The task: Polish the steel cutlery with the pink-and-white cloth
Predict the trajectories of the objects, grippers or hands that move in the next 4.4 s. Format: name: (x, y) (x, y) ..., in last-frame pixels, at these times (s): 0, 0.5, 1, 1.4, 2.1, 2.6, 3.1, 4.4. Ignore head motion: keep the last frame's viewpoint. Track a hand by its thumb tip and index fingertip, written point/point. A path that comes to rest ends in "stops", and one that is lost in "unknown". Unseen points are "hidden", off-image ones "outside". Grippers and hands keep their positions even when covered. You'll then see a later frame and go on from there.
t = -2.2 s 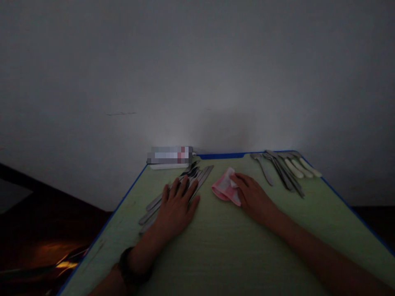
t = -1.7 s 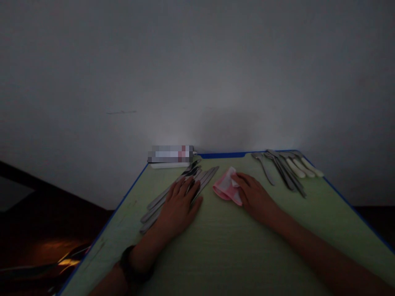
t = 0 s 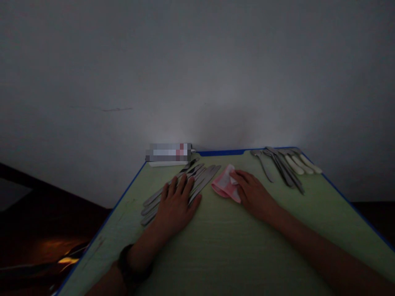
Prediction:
pink-and-white striped cloth: (226, 184) (226, 184) (225, 183) (225, 183) (230, 178) (231, 174) (232, 166) (223, 179)
steel table knife: (194, 193) (195, 194) (197, 193) (194, 189) (200, 198) (200, 198) (216, 181) (205, 170)
left hand: (200, 197)/(194, 180) (199, 196)/(193, 181) (198, 197)/(201, 189) (196, 196)/(196, 185) (200, 201)/(198, 201) (196, 207)/(198, 204) (218, 187)/(219, 189) (214, 182)/(214, 187)
right hand: (240, 188)/(230, 175) (240, 188)/(231, 175) (231, 195)/(229, 176) (232, 195)/(229, 178) (236, 182)/(232, 174) (228, 187)/(231, 175) (241, 165)/(238, 165) (235, 168)/(228, 164)

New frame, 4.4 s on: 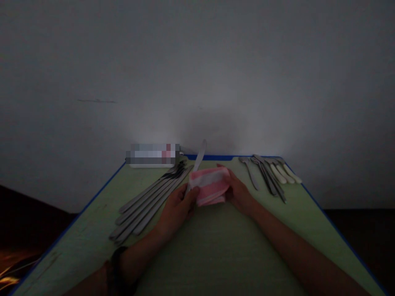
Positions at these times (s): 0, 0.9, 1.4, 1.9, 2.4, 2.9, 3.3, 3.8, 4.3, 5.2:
pink-and-white striped cloth: (210, 186) (204, 180) (208, 181) (209, 181) (212, 183) (215, 188) (216, 187) (224, 172) (222, 173) (220, 176)
steel table knife: (193, 176) (176, 181) (176, 180) (177, 180) (187, 180) (184, 181) (187, 182) (207, 186) (212, 187) (220, 197)
left hand: (201, 189)/(200, 194) (194, 184)/(189, 184) (198, 187)/(187, 183) (196, 189)/(186, 184) (203, 196)/(196, 188) (208, 195)/(200, 191) (205, 195)/(195, 198) (205, 196)/(210, 201) (205, 196)/(207, 196) (211, 230)/(221, 223)
right hand: (223, 175)/(216, 170) (219, 188)/(219, 169) (220, 183)/(216, 170) (222, 181)/(220, 168) (223, 178)/(216, 172) (223, 187)/(221, 182) (224, 182)/(224, 176) (228, 172)/(229, 162) (227, 175)/(224, 168) (225, 172)/(224, 172)

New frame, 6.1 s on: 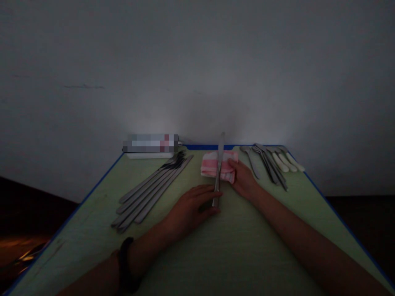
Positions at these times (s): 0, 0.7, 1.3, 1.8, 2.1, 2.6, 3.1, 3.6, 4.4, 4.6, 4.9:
pink-and-white striped cloth: (220, 165) (221, 170) (228, 168) (231, 168) (233, 169) (221, 167) (218, 170) (214, 172) (212, 174) (216, 170) (215, 169)
steel table knife: (218, 175) (220, 167) (226, 170) (227, 169) (228, 168) (223, 170) (220, 170) (217, 171) stops
left hand: (218, 211)/(223, 195) (216, 204)/(222, 201) (214, 199)/(212, 196) (216, 203)/(220, 200) (216, 204)/(221, 202) (215, 201)/(211, 208) (214, 202)/(211, 208) (210, 196)/(208, 206) (212, 199)/(209, 207) (211, 204)/(206, 212) (208, 192)/(211, 200)
right hand: (228, 160)/(225, 155) (228, 161)/(219, 163) (230, 155)/(221, 160) unknown

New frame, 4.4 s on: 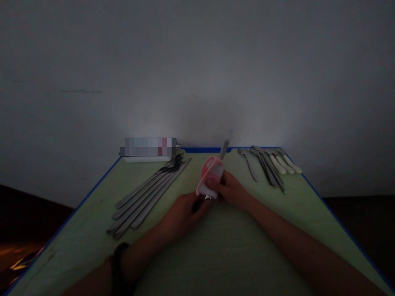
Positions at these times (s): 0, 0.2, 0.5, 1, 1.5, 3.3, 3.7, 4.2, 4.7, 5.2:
pink-and-white striped cloth: (210, 177) (214, 173) (213, 172) (216, 171) (225, 165) (223, 163) (225, 163) (215, 172) (225, 164) (228, 164)
steel table knife: (215, 174) (215, 175) (213, 176) (214, 181) (215, 187) (210, 194) (210, 194) (203, 197) (209, 197) (218, 194)
left hand: (210, 202)/(207, 210) (209, 207)/(204, 216) (206, 195)/(209, 204) (211, 209)/(206, 216) (212, 203)/(210, 215) (211, 203)/(204, 216) (210, 203)/(203, 217) (208, 198)/(203, 211) (212, 203)/(203, 219) (214, 221)/(217, 214)
right hand: (207, 182)/(209, 183) (211, 175)/(212, 180) (210, 178)/(209, 180) (214, 174)/(213, 179) (225, 162)/(221, 167) (225, 162)/(217, 166) (231, 155)/(222, 161) (215, 168)/(212, 181) (232, 156)/(216, 171) (234, 155)/(223, 166)

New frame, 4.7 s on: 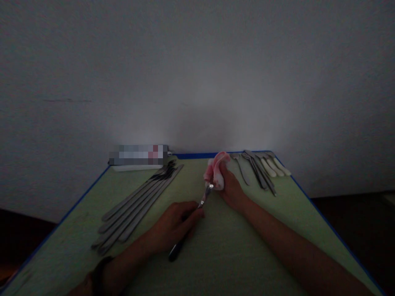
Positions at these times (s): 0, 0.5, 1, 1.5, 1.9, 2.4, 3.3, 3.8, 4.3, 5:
pink-and-white striped cloth: (217, 170) (219, 170) (204, 184) (210, 180) (205, 183) (224, 168) (231, 168) (228, 166) (218, 174) (219, 169)
steel table knife: (201, 204) (210, 201) (203, 190) (209, 197) (196, 195) (205, 196) (210, 197) (209, 198) (203, 202) (202, 193)
left hand: (203, 211)/(195, 228) (205, 230)/(210, 221) (204, 216)/(198, 237) (208, 231)/(194, 250) (195, 199)/(194, 217) (201, 209)/(197, 224) (203, 216)/(193, 235) (201, 213)/(196, 233) (202, 212)/(194, 231) (196, 198)/(201, 203)
right hand: (223, 162)/(208, 178) (224, 161)/(215, 172) (201, 182)/(205, 191) (210, 174)/(207, 184) (206, 178)/(204, 187) (225, 164)/(216, 174) (235, 160)/(225, 168) (235, 160)/(219, 169) (227, 165)/(213, 176) (224, 160)/(216, 173)

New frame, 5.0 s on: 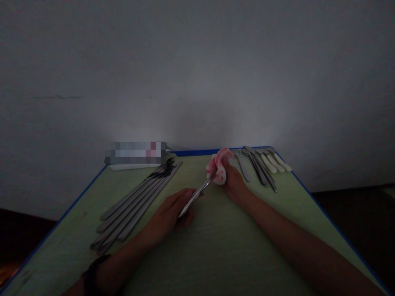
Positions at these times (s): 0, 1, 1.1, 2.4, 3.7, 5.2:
pink-and-white striped cloth: (218, 166) (220, 166) (220, 166) (204, 182) (205, 177) (216, 166)
steel table knife: (201, 190) (214, 186) (214, 185) (206, 180) (204, 187) (200, 192)
left hand: (195, 195)/(201, 200) (203, 211)/(204, 223) (203, 209)/(204, 221) (199, 204)/(200, 217) (201, 215)/(194, 227) (197, 203)/(199, 211)

